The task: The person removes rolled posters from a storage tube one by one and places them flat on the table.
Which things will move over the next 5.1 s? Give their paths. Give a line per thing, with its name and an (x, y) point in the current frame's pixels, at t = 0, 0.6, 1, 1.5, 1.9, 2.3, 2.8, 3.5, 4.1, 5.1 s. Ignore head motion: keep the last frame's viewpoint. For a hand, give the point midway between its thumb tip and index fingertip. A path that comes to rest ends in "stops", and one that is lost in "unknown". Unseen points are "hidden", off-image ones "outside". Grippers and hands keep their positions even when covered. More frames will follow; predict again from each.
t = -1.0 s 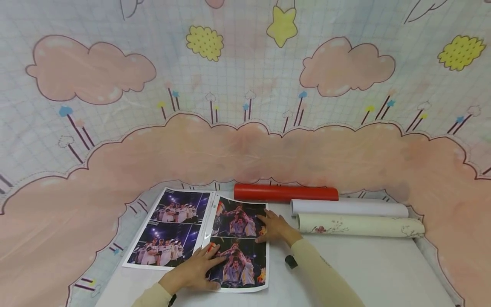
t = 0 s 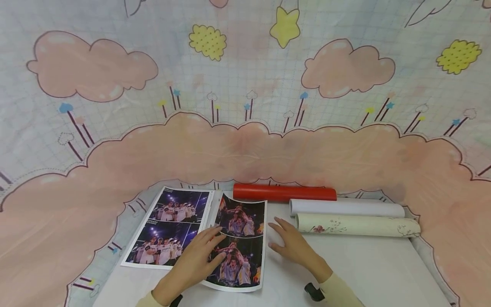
left hand: (220, 245) (239, 218) (236, 199) (232, 186) (229, 184) (231, 190) (232, 194) (232, 188) (231, 186) (228, 187)
right hand: (264, 234) (287, 219) (298, 204) (314, 195) (318, 193) (322, 197) (323, 198) (328, 188) (332, 188) (334, 196)

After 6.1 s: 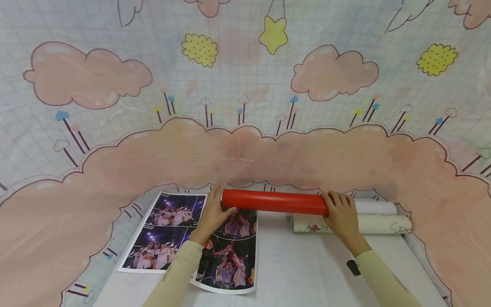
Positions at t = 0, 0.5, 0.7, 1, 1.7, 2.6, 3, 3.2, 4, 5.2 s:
red poster tube: (282, 202) (290, 208) (295, 211) (304, 216) (313, 221) (318, 224) (318, 224) (318, 225) (320, 226) (322, 226)
left hand: (226, 197) (228, 207) (232, 211) (241, 216) (241, 214) (242, 227) (243, 230) (244, 230) (241, 229) (235, 228)
right hand: (319, 203) (320, 208) (316, 210) (302, 216) (299, 220) (303, 223) (303, 224) (303, 225) stops

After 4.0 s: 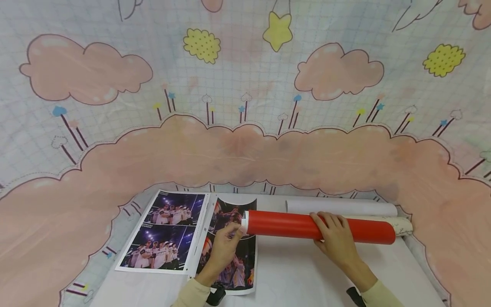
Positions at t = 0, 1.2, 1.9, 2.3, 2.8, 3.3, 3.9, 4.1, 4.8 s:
red poster tube: (321, 228) (323, 228) (330, 224) (333, 224) (340, 222) (344, 222) (349, 224) (351, 224) (362, 238)
World Champions poster: (245, 223) (242, 226) (237, 222) (234, 222) (232, 220) (231, 219) (231, 219) (229, 219) (205, 205)
left hand: (241, 229) (234, 229) (217, 224) (209, 224) (197, 221) (191, 221) (183, 220) (179, 220) (150, 221)
right hand: (306, 227) (308, 228) (314, 224) (317, 224) (324, 222) (328, 222) (333, 222) (335, 223) (344, 236)

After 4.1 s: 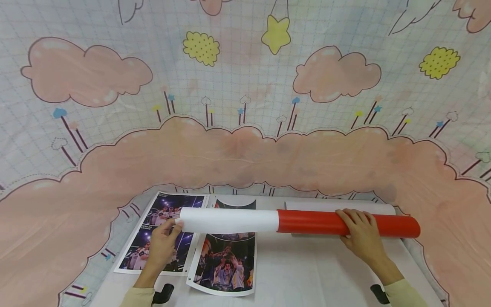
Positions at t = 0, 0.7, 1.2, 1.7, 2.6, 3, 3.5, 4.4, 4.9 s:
red poster tube: (349, 224) (361, 239) (359, 246) (356, 241) (350, 227) stops
World Champions poster: (229, 220) (204, 206) (209, 207) (213, 207) (211, 206) (214, 206) (216, 208) (256, 211) (257, 220)
cream floral poster tube: (405, 226) (405, 226) (405, 226) (405, 226) (345, 209) stops
white poster tube: (340, 206) (340, 206) (340, 206) (340, 206) (336, 196) stops
left hand: (179, 221) (150, 222) (155, 221) (156, 222) (156, 222) (158, 222) (162, 223) (199, 219) (211, 225)
right hand: (333, 224) (343, 237) (345, 243) (344, 239) (341, 226) (341, 226) (338, 225) (296, 217) (291, 220)

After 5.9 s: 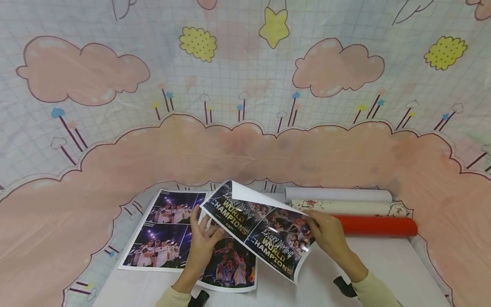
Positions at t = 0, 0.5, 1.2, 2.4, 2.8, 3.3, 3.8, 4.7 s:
World Champions poster: (259, 226) (259, 222) (260, 222) (261, 221) (264, 222) (266, 219) (266, 220) (273, 231)
left hand: (209, 216) (237, 226) (229, 225) (225, 215) (228, 217) (227, 219) (227, 220) (235, 228)
right hand: (299, 215) (296, 217) (286, 230) (283, 221) (283, 221) (293, 221) (294, 222) (303, 226)

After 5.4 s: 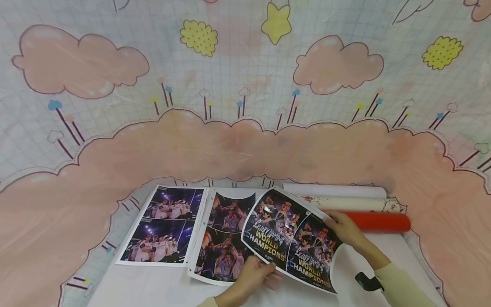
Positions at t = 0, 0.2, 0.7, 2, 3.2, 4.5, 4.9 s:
World Champions poster: (295, 236) (297, 239) (308, 251) (311, 263) (314, 265) stops
curled poster of team lifting a trophy: (226, 234) (226, 234) (226, 234) hidden (228, 219) stops
left hand: (271, 262) (279, 268) (281, 279) unknown
right hand: (315, 217) (316, 216) (319, 222) (317, 229) (318, 233) (310, 267) (310, 266)

